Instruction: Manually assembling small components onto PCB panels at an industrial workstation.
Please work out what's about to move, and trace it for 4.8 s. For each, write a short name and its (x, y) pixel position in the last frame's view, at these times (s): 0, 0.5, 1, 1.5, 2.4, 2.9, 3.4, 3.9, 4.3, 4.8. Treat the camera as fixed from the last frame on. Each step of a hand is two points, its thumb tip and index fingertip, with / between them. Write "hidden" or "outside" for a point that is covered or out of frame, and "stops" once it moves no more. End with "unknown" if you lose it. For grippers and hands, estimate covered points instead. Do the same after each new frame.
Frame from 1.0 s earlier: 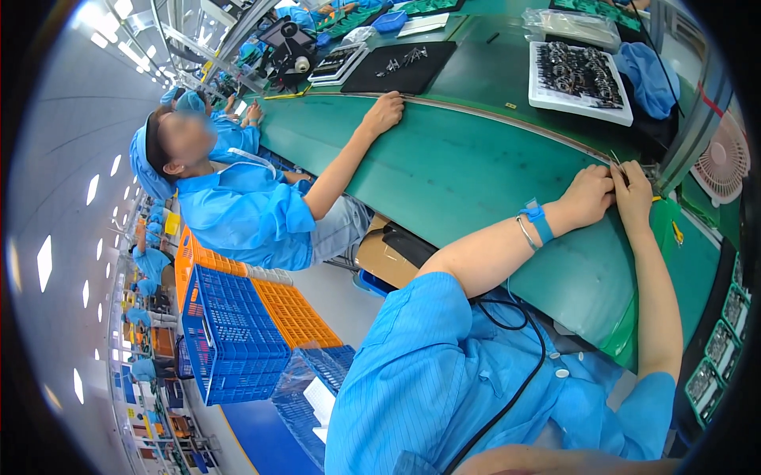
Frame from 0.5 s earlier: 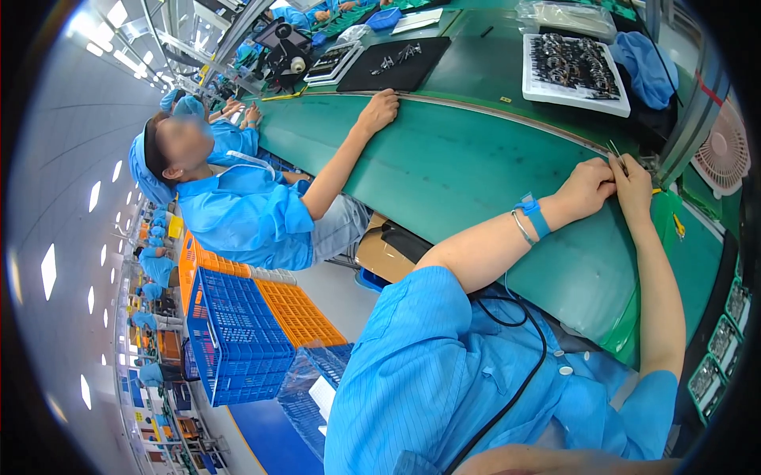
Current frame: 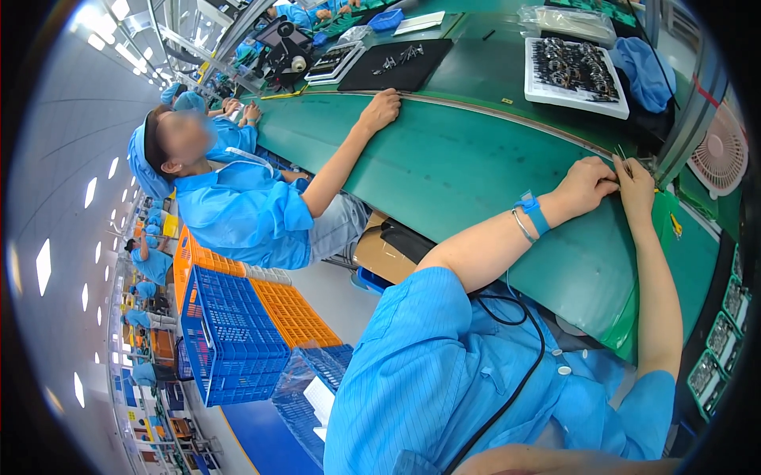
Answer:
metal tweezers: (624, 163) (630, 160) (632, 160) (627, 157) (608, 156) (616, 153) (614, 155) (607, 155) (598, 160) (594, 165)
beige stick tool with green tip: hidden (610, 179) (609, 168) (612, 172) (600, 174) (597, 156) (591, 151) (586, 149) stops
left hand: (614, 189)/(614, 180) (600, 165)/(594, 164) (596, 150)/(594, 155) (600, 157)/(595, 160) (596, 174)/(595, 167) (585, 154)/(587, 151) (578, 139)/(582, 143) (572, 132)/(578, 133) (585, 140)/(591, 142) (592, 161)/(597, 156)
right hand: (616, 157)/(625, 174) (621, 154)/(627, 174) (622, 154)/(627, 173) (616, 154)/(619, 166) (603, 155)/(606, 168) (609, 151)/(611, 165) (606, 154)/(609, 164) (601, 157)/(606, 166) (591, 163)/(592, 166) (589, 170)/(589, 167)

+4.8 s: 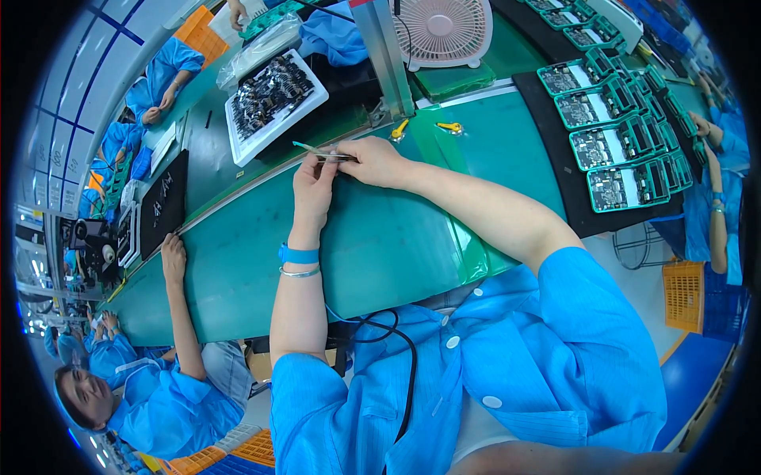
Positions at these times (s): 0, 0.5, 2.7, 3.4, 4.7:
beige stick tool with green tip: (317, 152) (326, 151) (335, 144) (350, 159) (347, 153)
left hand: (334, 157)/(336, 148) (344, 163)/(340, 155) (341, 150)/(337, 148) (355, 161)/(357, 158) (347, 156)/(348, 157)
right hand: (336, 167)/(338, 162) (346, 171)/(343, 162) (676, 316)/(682, 350) (617, 266)/(640, 281) (634, 252)/(664, 289)

